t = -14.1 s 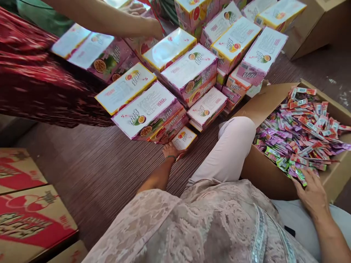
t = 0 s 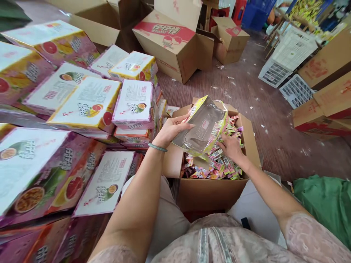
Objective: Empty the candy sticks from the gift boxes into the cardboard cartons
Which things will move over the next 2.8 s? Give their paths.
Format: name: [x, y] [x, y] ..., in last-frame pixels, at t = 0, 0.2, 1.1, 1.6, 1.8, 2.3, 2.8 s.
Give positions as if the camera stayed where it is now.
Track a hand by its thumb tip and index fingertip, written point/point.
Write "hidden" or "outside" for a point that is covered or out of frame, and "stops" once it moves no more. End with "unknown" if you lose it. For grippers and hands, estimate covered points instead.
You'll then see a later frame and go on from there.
green and yellow clear-window gift box: [202, 129] [203, 123] [167, 95] [157, 97] [160, 99] [162, 99] [169, 103]
left hand: [196, 126]/[195, 115] [194, 122]/[192, 112] [159, 104]/[157, 102] [149, 106]/[147, 105] [151, 106]/[147, 109] [154, 107]/[150, 110] [159, 108]/[157, 109]
right hand: [216, 142]/[217, 143] [213, 139]/[210, 137] [206, 128]/[206, 123] [182, 109]/[185, 101] [190, 116]/[192, 111] [196, 124]/[196, 116] [192, 131]/[192, 123]

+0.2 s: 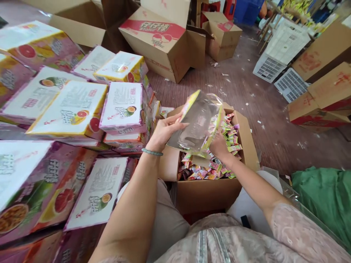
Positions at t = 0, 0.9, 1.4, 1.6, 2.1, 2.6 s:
green and yellow clear-window gift box: [197, 124] [156, 97] [146, 100] [150, 101] [152, 102] [159, 105]
left hand: [187, 124]/[185, 113] [149, 107]/[146, 105] [138, 109]/[136, 108] [140, 110]/[137, 113] [143, 111]/[140, 114] [149, 111]/[147, 113]
right hand: [210, 139]/[207, 137] [202, 128]/[202, 123] [176, 110]/[179, 102] [185, 117]/[187, 111] [191, 125]/[191, 116] [188, 132]/[187, 124]

